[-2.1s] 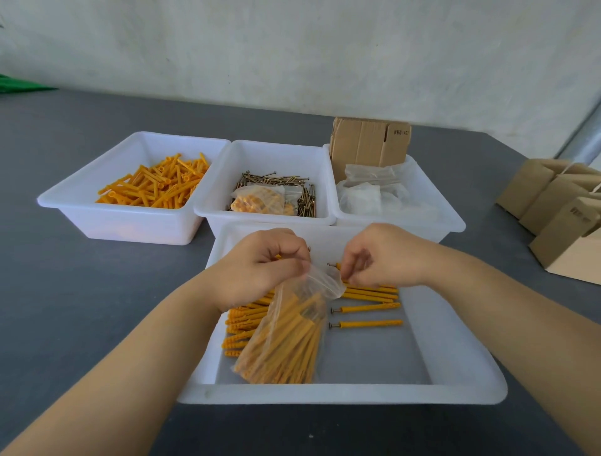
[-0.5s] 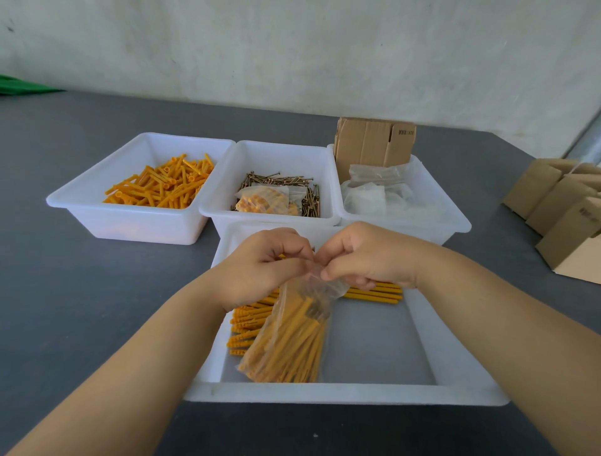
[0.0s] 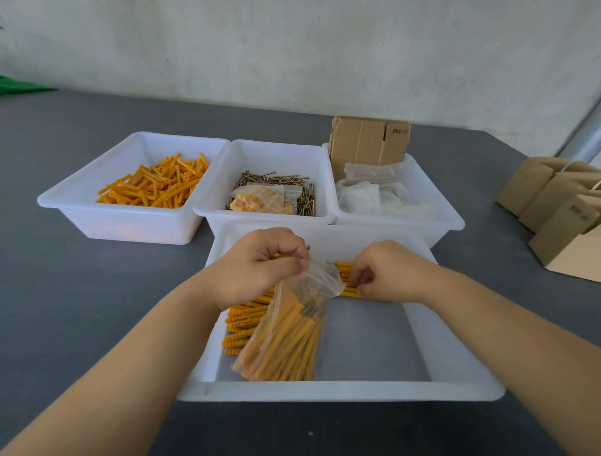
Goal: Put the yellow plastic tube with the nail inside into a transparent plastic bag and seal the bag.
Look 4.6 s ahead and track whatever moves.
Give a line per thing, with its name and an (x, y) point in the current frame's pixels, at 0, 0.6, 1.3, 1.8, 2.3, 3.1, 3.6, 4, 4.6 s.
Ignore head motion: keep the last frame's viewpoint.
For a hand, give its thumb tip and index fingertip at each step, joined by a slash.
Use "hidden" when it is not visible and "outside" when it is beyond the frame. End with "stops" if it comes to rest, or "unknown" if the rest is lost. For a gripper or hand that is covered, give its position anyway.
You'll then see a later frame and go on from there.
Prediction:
clear zip bag filled with yellow tubes: (285, 327) (285, 327) (286, 329) (287, 328) (359, 290) (356, 270) (353, 275) (354, 276) (356, 280)
small bunch of yellow tubes with nails: (351, 276) (357, 283) (303, 270) hidden hidden hidden hidden hidden hidden
left hand: (306, 262)/(305, 275) (309, 264)/(304, 277) (309, 265)/(310, 274) (305, 262)/(302, 275) (342, 269)/(336, 266) (342, 242)/(341, 217) (359, 246)/(357, 249) (359, 247)/(356, 247) (374, 238)/(374, 241)
right hand: (361, 287)/(349, 285) (353, 287)/(360, 284) (311, 262)/(308, 262) (337, 280)/(332, 283) (391, 244)/(391, 252) (385, 246)/(385, 241) (387, 253)/(384, 243) (388, 250)/(390, 251) (389, 248)/(392, 246)

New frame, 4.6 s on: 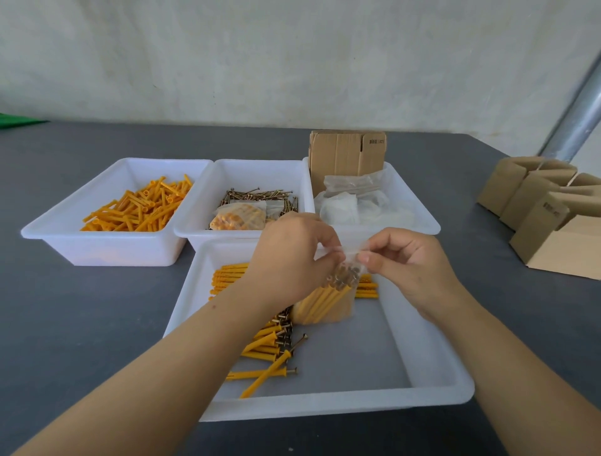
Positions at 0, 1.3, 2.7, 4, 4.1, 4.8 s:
left hand: (343, 249)/(344, 251) (344, 248)/(342, 253) (333, 253)/(329, 256) (316, 252)/(308, 256) (316, 253)/(307, 254) (316, 246)/(315, 250)
right hand: (360, 257)/(362, 255) (353, 259)/(355, 256) (350, 258)/(350, 255) (347, 255)/(350, 257) (347, 255)/(350, 257) (325, 246)/(324, 252)

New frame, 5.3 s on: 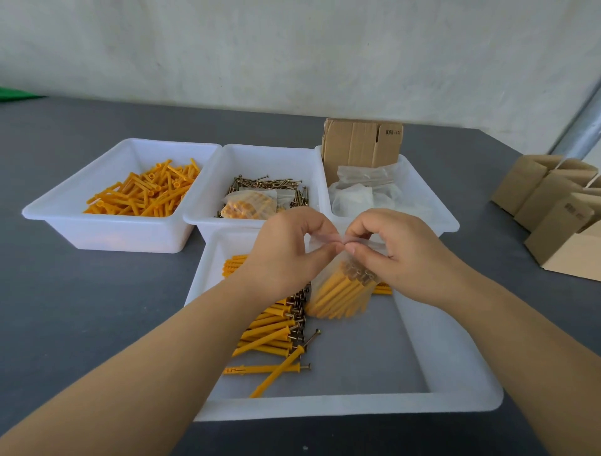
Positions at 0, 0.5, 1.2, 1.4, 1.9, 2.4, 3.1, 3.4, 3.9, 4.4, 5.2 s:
clear zip bag filled with yellow tubes: (341, 283) (343, 285) (344, 285) (344, 280) (351, 288) (365, 279) (331, 215) (284, 202) (271, 176) (279, 196) (279, 196)
clear plastic zip bag: hidden hidden hidden hidden hidden hidden hidden hidden hidden (350, 202) (356, 215)
left hand: (339, 243)/(338, 245) (341, 245)/(343, 247) (345, 246)/(344, 246) (340, 241)/(338, 242) (368, 250)/(370, 251) (333, 247)/(327, 247) (346, 231)/(356, 219) (275, 174)/(294, 182) (296, 200)/(296, 192) (303, 214)/(311, 216) (332, 216)/(320, 202)
right hand: (348, 244)/(347, 246) (357, 248)/(355, 247) (357, 250)/(356, 251) (381, 243)/(381, 245) (376, 249)/(378, 255) (406, 254)/(409, 258) (369, 153)/(365, 167) (301, 214)/(298, 216) (301, 173)/(289, 169) (358, 220)/(366, 215) (362, 206)/(350, 191)

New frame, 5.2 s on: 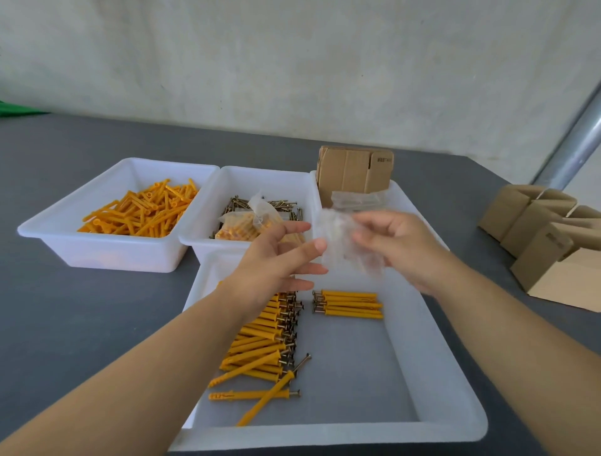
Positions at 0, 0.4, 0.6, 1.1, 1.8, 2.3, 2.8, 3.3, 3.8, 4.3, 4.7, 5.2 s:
clear plastic zip bag: (347, 242) (341, 266) (347, 271) (307, 261) (327, 259) (327, 251) (314, 248) (315, 256) (302, 307) (328, 308) (344, 273) (336, 296)
left hand: (324, 242)/(313, 228) (326, 272)/(314, 251) (320, 274)/(314, 257) (274, 221)/(272, 216) (291, 231)/(296, 203) (319, 250)/(323, 213) (291, 230)/(294, 199) (294, 233)/(296, 204) (301, 232)/(300, 211) (310, 242)/(301, 215) (335, 295)/(320, 266) (310, 303)/(324, 268)
right hand: (353, 232)/(342, 218) (341, 256)/(340, 234) (359, 251)/(360, 233) (353, 271)/(354, 270) (373, 247)/(361, 252) (357, 247)/(330, 256) (358, 271)/(342, 262) (356, 270)/(337, 259) (348, 281)/(333, 285) (349, 286)/(354, 285) (365, 260)/(385, 263) (352, 262)/(348, 255)

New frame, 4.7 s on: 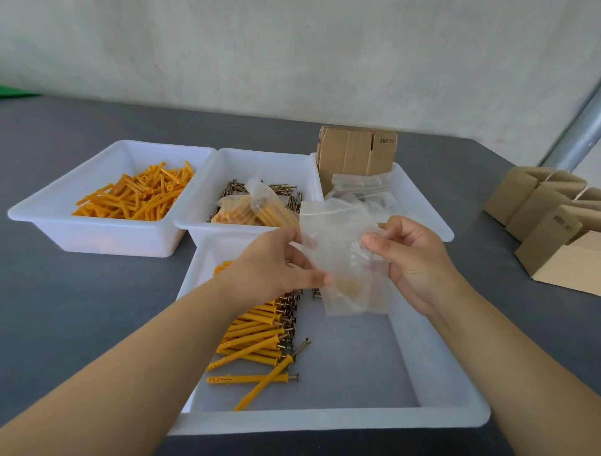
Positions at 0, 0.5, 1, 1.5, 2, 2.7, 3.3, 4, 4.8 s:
clear plastic zip bag: (344, 256) (335, 279) (347, 244) (318, 208) (306, 277) (336, 339) (256, 299) (254, 300) (263, 311)
pair of yellow tubes with nails: (261, 380) (261, 380) (261, 380) (261, 380) (261, 380) (261, 380) (261, 380) (251, 390) (253, 390)
left hand: (334, 279)/(319, 250) (308, 287)/(323, 251) (322, 283)/(324, 254) (299, 239)/(303, 232) (284, 248)/(291, 201) (323, 300)/(331, 295) (229, 240)/(247, 250) (229, 249)/(240, 258) (242, 265)/(245, 269)
right hand: (366, 242)/(387, 245) (352, 245)/(347, 237) (416, 202)/(408, 197) (348, 265)/(347, 265) (352, 322)/(342, 322) (329, 301)/(352, 289) (323, 321)/(318, 319) (281, 388)/(282, 367) (300, 400)/(289, 383)

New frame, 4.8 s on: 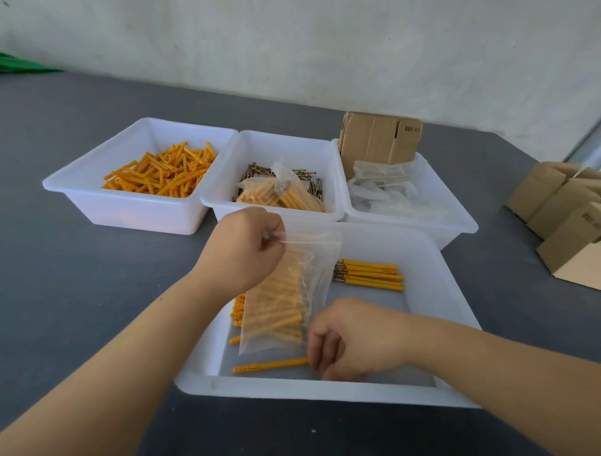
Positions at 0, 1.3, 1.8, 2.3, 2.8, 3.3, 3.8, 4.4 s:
clear plastic zip bag: (288, 290) (297, 304) (325, 315) (330, 322) (293, 324) (281, 324) (274, 320) (266, 321)
pair of yellow tubes with nails: (277, 364) (350, 376) (370, 333) (368, 217) (311, 283) (297, 316) (278, 342) (269, 343)
left hand: (268, 244)/(273, 248) (292, 258)/(293, 253) (302, 277)/(315, 277) (314, 285)/(324, 291) (297, 281)/(307, 286) (288, 267)/(297, 275) (268, 271)/(273, 283) (258, 273)/(264, 285)
right hand: (322, 376)/(311, 360) (361, 370)/(360, 364) (389, 326)/(379, 331) (387, 194)/(380, 185) (316, 256)/(303, 254) (300, 263)/(290, 264) (345, 310)/(344, 308) (294, 339)/(282, 261)

